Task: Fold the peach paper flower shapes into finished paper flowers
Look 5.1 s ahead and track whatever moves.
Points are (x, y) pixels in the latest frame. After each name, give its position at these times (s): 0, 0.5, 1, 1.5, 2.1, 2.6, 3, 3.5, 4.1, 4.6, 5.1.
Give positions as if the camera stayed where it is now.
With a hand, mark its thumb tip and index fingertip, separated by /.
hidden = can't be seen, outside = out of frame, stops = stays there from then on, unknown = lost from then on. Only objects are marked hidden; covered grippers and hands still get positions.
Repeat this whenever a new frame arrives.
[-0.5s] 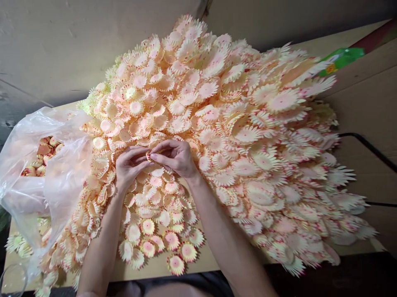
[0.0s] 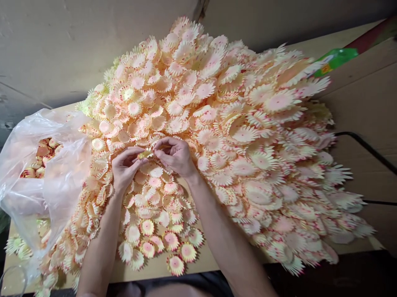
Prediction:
small stack of peach paper flower shapes: (145, 154) (148, 155) (147, 154) (148, 156) (148, 154) (148, 157) (148, 157) (147, 154) (150, 158) (134, 154) (148, 155)
left hand: (149, 162)/(144, 153) (151, 166)/(146, 151) (151, 167)/(146, 151) (152, 166)/(146, 152) (151, 166)/(147, 152) (151, 166)/(147, 153) (151, 167)/(147, 153) (150, 164)/(145, 151) (152, 165)/(150, 154) (140, 155)/(137, 149) (150, 165)/(146, 152)
right hand: (154, 153)/(155, 152) (153, 154)/(152, 154) (153, 156)/(154, 152) (151, 162)/(153, 154) (152, 157)/(155, 153) (151, 160)/(153, 155) (151, 161)/(154, 155) (155, 153)/(158, 151) (151, 160)/(153, 155) (161, 148)/(166, 148) (148, 160)/(148, 158)

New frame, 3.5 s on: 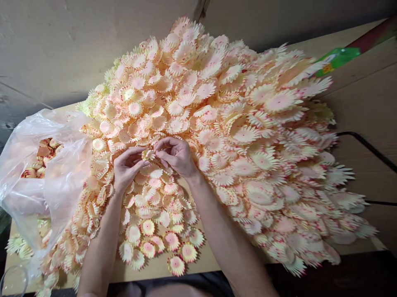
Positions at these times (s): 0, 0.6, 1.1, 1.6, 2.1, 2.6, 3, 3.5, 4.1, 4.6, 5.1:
small stack of peach paper flower shapes: (147, 154) (150, 158) (133, 154) (147, 155) stops
left hand: (150, 164)/(145, 151) (152, 165)/(150, 154) (140, 155)/(137, 149) (150, 165)/(146, 152) (150, 164)/(144, 152) (151, 163)/(145, 150) (152, 162)/(149, 156) (151, 163)/(144, 150) (152, 165)/(148, 152) (151, 164)/(146, 151) (151, 162)/(147, 154)
right hand: (155, 153)/(157, 151) (151, 160)/(153, 155) (161, 148)/(166, 148) (148, 160)/(148, 158) (151, 152)/(156, 156) (154, 155)/(151, 158) (151, 157)/(154, 155) (155, 150)/(161, 148) (149, 160)/(154, 156) (155, 152)/(154, 154) (151, 156)/(154, 150)

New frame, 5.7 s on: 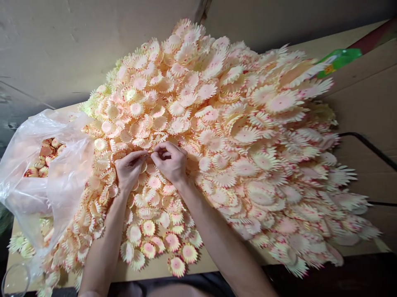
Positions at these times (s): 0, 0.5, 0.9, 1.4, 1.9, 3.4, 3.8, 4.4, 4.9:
left hand: (147, 158)/(147, 154) (150, 160)/(144, 146) (152, 163)/(149, 149) (153, 164)/(150, 150) (154, 165)/(153, 149) (151, 161)/(147, 154) (153, 164)/(147, 154) (143, 153)/(143, 154) (146, 155)/(145, 155)
right hand: (157, 152)/(155, 153) (158, 150)/(160, 149) (150, 158)/(153, 153) (150, 158)/(153, 153) (149, 160)/(153, 153) (150, 161)/(153, 153) (150, 159)/(154, 153) stops

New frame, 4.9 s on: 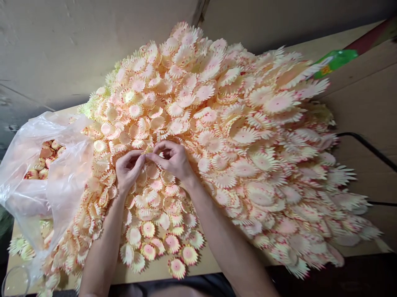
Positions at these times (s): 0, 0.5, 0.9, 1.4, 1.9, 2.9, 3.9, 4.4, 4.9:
left hand: (145, 156)/(144, 156) (136, 151)/(135, 152) (142, 155)/(141, 155) (144, 157)/(144, 157) (146, 157)/(145, 158) (146, 158)/(147, 158) (135, 152)/(136, 156) (138, 153)/(139, 155) (125, 148)/(126, 156)
right hand: (150, 156)/(152, 155) (157, 148)/(163, 149) (146, 163)/(150, 160) (147, 162)/(149, 157) (148, 161)/(150, 157) (150, 160)/(151, 157) (155, 161)/(157, 157) (157, 161)/(153, 161) (156, 172)/(166, 166)

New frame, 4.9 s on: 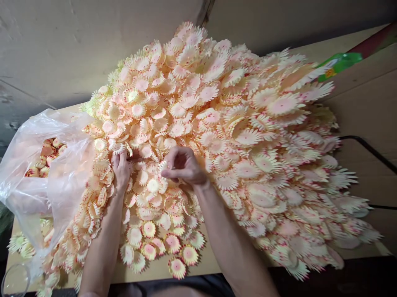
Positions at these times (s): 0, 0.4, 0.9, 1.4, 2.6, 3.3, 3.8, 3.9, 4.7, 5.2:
thick stack of red-tipped paper flower shapes: hidden hidden hidden hidden hidden (166, 207) (167, 201) (163, 184) (146, 156) (147, 158)
yellowish red-tipped paper flower stack: hidden hidden hidden hidden hidden (170, 213) (171, 227) stops
left hand: (127, 146)/(128, 155) (152, 165)/(141, 142) (143, 155)/(135, 141) (153, 165)/(136, 140) (147, 157)/(149, 151) (149, 159)/(152, 154) (151, 159)/(152, 162) (153, 161)/(152, 165) (155, 160)/(153, 148) (154, 159)/(153, 148)
right hand: (159, 172)/(168, 165) (167, 152)/(163, 143) (169, 147)/(168, 148) (166, 162)/(159, 155) (169, 202)/(163, 195) (171, 220)/(164, 218) (168, 206)/(167, 206) (165, 187)/(167, 182) (156, 146)/(154, 150) (149, 158)/(152, 153)

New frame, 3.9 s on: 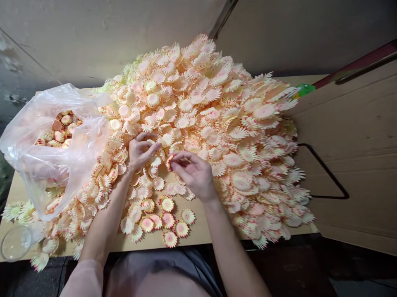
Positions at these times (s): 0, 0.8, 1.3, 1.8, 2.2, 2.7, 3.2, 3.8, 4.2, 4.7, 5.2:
thick stack of red-tipped paper flower shapes: (170, 163) (155, 140) (156, 141) (153, 137) (158, 138) (154, 140) (157, 142) stops
left hand: (162, 144)/(158, 149) (164, 144)/(162, 134) (161, 144)/(162, 134) (158, 140)/(157, 134) (163, 144)/(160, 133) (158, 142)/(160, 137) (162, 146)/(161, 140) (162, 146)/(159, 132) (162, 146)/(162, 134) (164, 151)/(163, 132) (162, 145)/(159, 136)
right hand: (173, 164)/(174, 162) (166, 131)/(161, 136) (160, 140)/(161, 138) (169, 127)/(161, 139) (161, 138)/(159, 139) (169, 127)/(160, 140) (167, 130)/(163, 139) (165, 133)/(162, 137) (164, 135)/(164, 137) (164, 138)/(165, 137) (163, 139)/(164, 138)

